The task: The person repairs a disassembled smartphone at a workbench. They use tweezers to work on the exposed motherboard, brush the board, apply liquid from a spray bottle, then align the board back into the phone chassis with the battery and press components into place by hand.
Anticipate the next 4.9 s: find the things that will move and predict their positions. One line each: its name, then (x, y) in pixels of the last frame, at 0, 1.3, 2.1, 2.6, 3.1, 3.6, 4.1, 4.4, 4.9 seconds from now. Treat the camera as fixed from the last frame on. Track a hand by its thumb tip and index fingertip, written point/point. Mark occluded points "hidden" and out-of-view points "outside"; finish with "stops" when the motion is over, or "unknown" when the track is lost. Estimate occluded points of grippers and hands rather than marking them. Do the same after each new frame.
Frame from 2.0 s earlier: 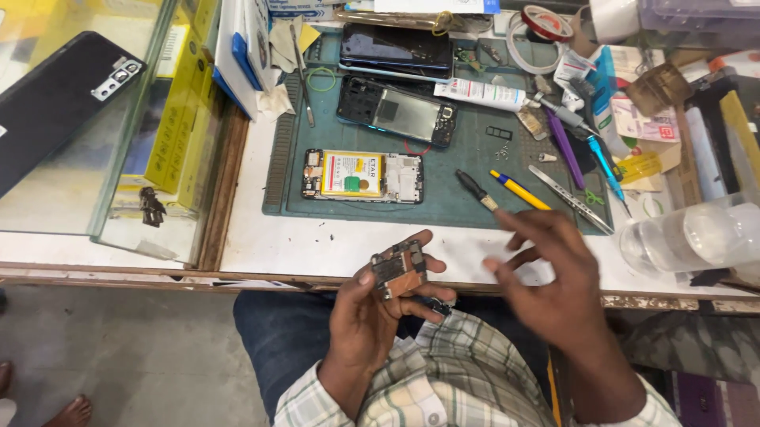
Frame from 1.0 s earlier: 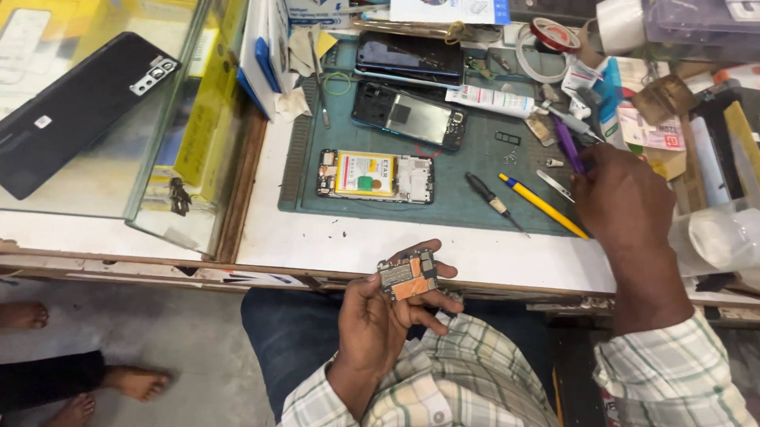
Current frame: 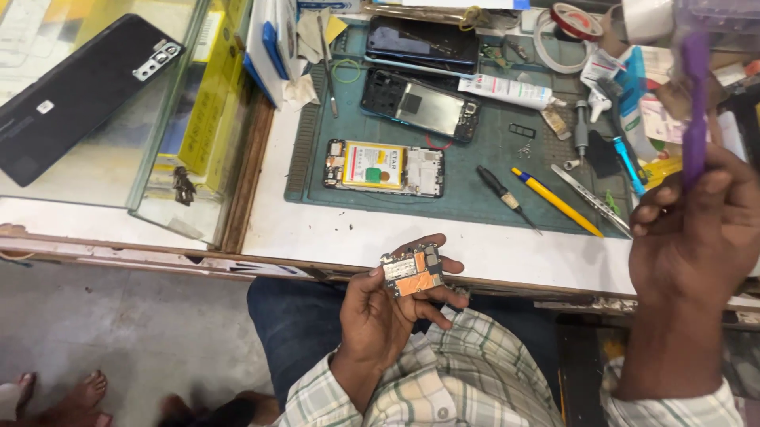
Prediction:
phone motherboard with copper foil: (412, 270) (416, 272) (415, 264) (411, 264) (430, 274) (434, 280) (428, 280) (421, 278) (430, 277)
purple toothbrush: (695, 125) (600, 224) (536, 251) (520, 270) (450, 341) (480, 353) (488, 335) (524, 293) (521, 286)
left hand: (377, 262)/(439, 240) (379, 263)/(443, 241) (375, 248)/(442, 236) (357, 250)/(446, 246) (374, 259)/(460, 260) (415, 283)/(454, 237) (434, 299)/(437, 235) (421, 301)/(431, 236) (432, 299)/(440, 226)
right hand: (713, 181)/(695, 167) (612, 241)/(574, 241) (543, 267)/(535, 251) (508, 291)/(515, 269) (449, 325)/(442, 299) (451, 320)/(463, 299) (456, 324)/(473, 295) (517, 308)/(509, 279) (516, 304)/(508, 275)

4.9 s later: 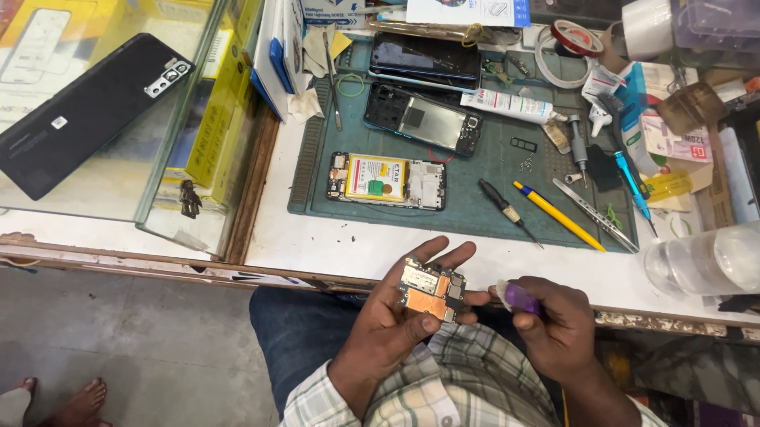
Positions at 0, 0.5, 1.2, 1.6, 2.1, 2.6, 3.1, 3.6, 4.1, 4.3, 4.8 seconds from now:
phone motherboard with copper foil: (431, 291) (415, 285) (420, 291) (424, 295) (422, 292) (423, 293) (425, 293) (431, 297) (421, 296) (414, 294) (432, 282)
purple toothbrush: (522, 300) (524, 284) (498, 304) (485, 316) (481, 315) (489, 299) (487, 314) (649, 298) outside outside outside
clear spray bottle: (710, 261) (710, 261) (710, 261) (710, 261) (710, 261) (710, 261) (710, 261) (710, 261) outside outside (641, 355)
left hand: (433, 314)/(441, 239) (416, 306)/(415, 259) (418, 314)/(424, 263) (427, 323)/(427, 271) (423, 316)/(426, 266) (424, 314)/(429, 265) (425, 316)/(432, 266) (421, 314)/(441, 271) (419, 308)/(427, 269) (417, 307)/(420, 265) (447, 311)/(433, 254)
right hand: (517, 319)/(509, 288) (531, 305)/(511, 274) (490, 315)/(501, 292) (485, 316)/(498, 298) (481, 318)/(495, 294) (482, 314)/(494, 292) (482, 326)/(495, 305) (626, 290)/(638, 282) (714, 263)/outside (708, 257)/outside (664, 378)/outside

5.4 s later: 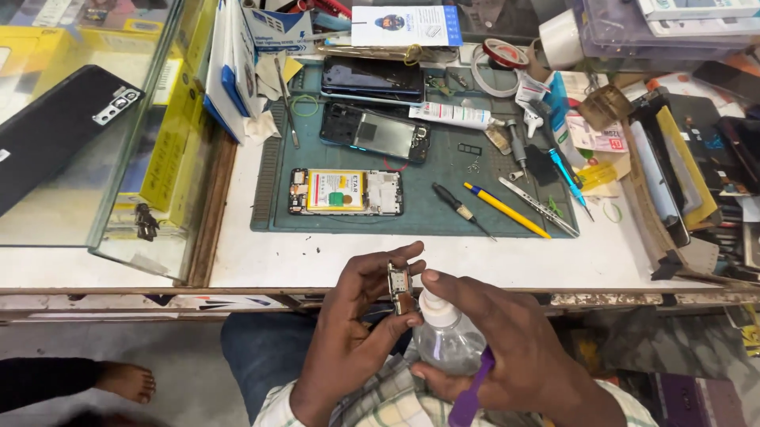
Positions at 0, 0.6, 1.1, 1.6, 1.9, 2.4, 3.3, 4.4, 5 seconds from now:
phone motherboard with copper foil: (401, 288) (386, 287) (385, 285) (391, 292) (394, 294) (394, 303) (404, 306) (423, 377) (402, 339)
purple toothbrush: (479, 380) (483, 371) (482, 345) (733, 237) (634, 264) (468, 311) (462, 328) (433, 343) (446, 307)
clear spray bottle: (449, 338) (457, 334) (469, 319) (672, 233) (626, 232) stops
left hand: (417, 318)/(403, 256) (407, 313)/(387, 258) (401, 310)/(382, 257) (391, 311)/(394, 267) (383, 310)/(400, 269) (390, 325)/(399, 276) (401, 331)/(412, 286) (414, 384)/(445, 349) (394, 340)/(427, 328)
right hand: (420, 373)/(431, 273) (430, 372)/(441, 275) (445, 357)/(466, 267) (641, 230)/(689, 213) (636, 244)/(668, 232) (454, 325)/(467, 301) (454, 327)/(473, 307) (438, 339)/(458, 319) (445, 315)/(466, 296)

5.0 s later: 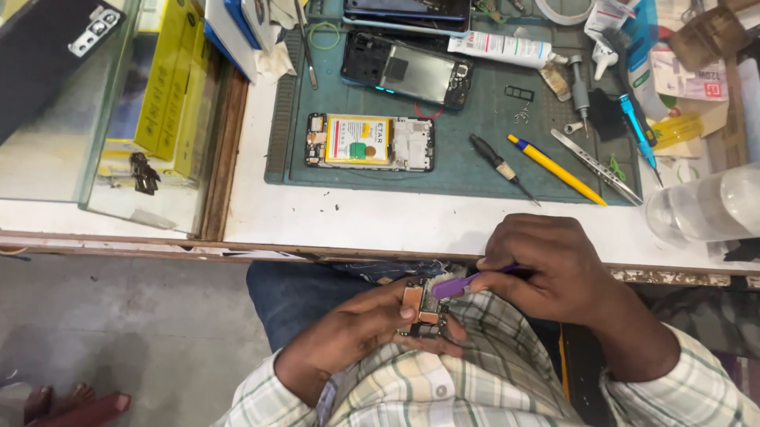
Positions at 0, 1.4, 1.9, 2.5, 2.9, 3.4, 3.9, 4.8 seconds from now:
phone motherboard with copper foil: (424, 310) (442, 334) (442, 331) (440, 318) (390, 288) (303, 180) (295, 143) (285, 94)
purple toothbrush: (475, 280) (460, 293) (450, 319) (459, 281) (519, 224) (529, 266) (517, 302) (569, 311)
left hand: (415, 311)/(452, 299) (442, 339)/(473, 298) (440, 333)/(469, 291) (445, 328)/(475, 293) (397, 294)/(419, 266) (316, 184)/(320, 145) (302, 106)/(282, 60) (369, 177)/(360, 94)
right hand: (474, 289)/(499, 270) (461, 314)/(494, 293) (458, 312)/(494, 291) (461, 306)/(493, 289) (505, 236)/(519, 219) (514, 279)/(520, 260) (510, 311)/(512, 295) (528, 295)/(530, 280)

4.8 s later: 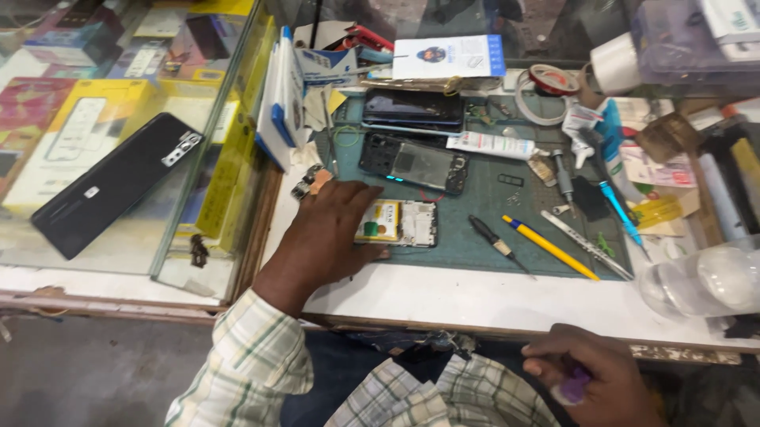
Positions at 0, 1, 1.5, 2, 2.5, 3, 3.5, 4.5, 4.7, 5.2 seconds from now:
purple toothbrush: (575, 385) outside outside (737, 334) (690, 400) (534, 401) (496, 390) outside (738, 262) (589, 246)
clear spray bottle: (707, 282) (725, 280) (727, 279) (739, 322) (590, 378) (519, 358) (493, 347) (740, 266) (735, 274) (735, 274)
phone chassis with yellow battery: (386, 222) (383, 219) (405, 225) (419, 258) (424, 283) (415, 311) (419, 319) (407, 337) (408, 330) (411, 327)
silver metal tweezers: (585, 244) (585, 244) (585, 244) (585, 244) (585, 244) (585, 244) (585, 244) (585, 244) (585, 244) (563, 231)
left hand: (380, 252)/(373, 185) (373, 253)/(371, 197) (395, 267)/(390, 202) (397, 292)/(418, 221) (397, 318)/(426, 241) (391, 351)/(412, 275) (394, 320)/(398, 300) (380, 376)/(411, 303) (383, 368)/(413, 293) (391, 365)/(416, 298)
right hand: (533, 367)/(534, 352) (710, 279)/(739, 279) (686, 275)/(752, 284) (699, 335)/(747, 284) (595, 404)/(655, 281) (491, 384)/(523, 284) (469, 371)/(486, 281) (711, 259)/outside (730, 289)/outside (587, 253)/(591, 245)

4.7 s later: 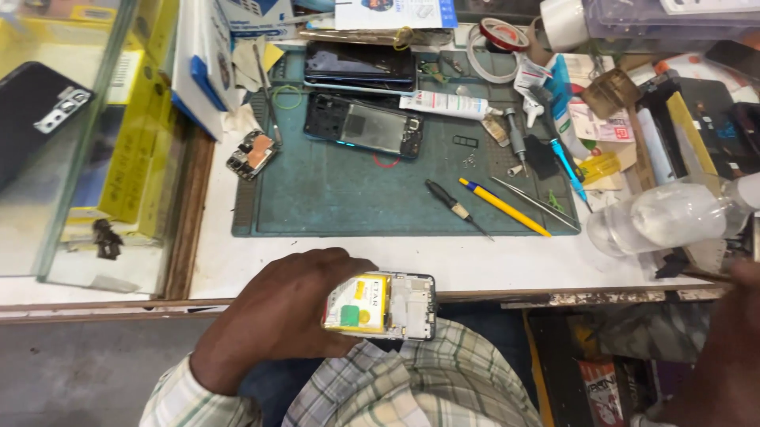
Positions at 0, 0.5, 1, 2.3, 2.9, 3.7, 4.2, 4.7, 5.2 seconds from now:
purple toothbrush: (667, 211) (541, 204) (624, 236) (514, 280) (511, 282) stops
silver metal tweezers: (534, 203) (518, 191) (569, 204) (482, 281) stops
left hand: (345, 347)/(372, 265) (353, 342)/(375, 270) (355, 342)/(378, 272) (349, 351)/(377, 276) (352, 349)/(376, 277) stops
right hand: (663, 235)/(713, 217) (540, 211)/(543, 203) (569, 215)/(578, 203) (446, 289)/(438, 281) (439, 284)/(437, 279) (441, 286)/(436, 280) stops

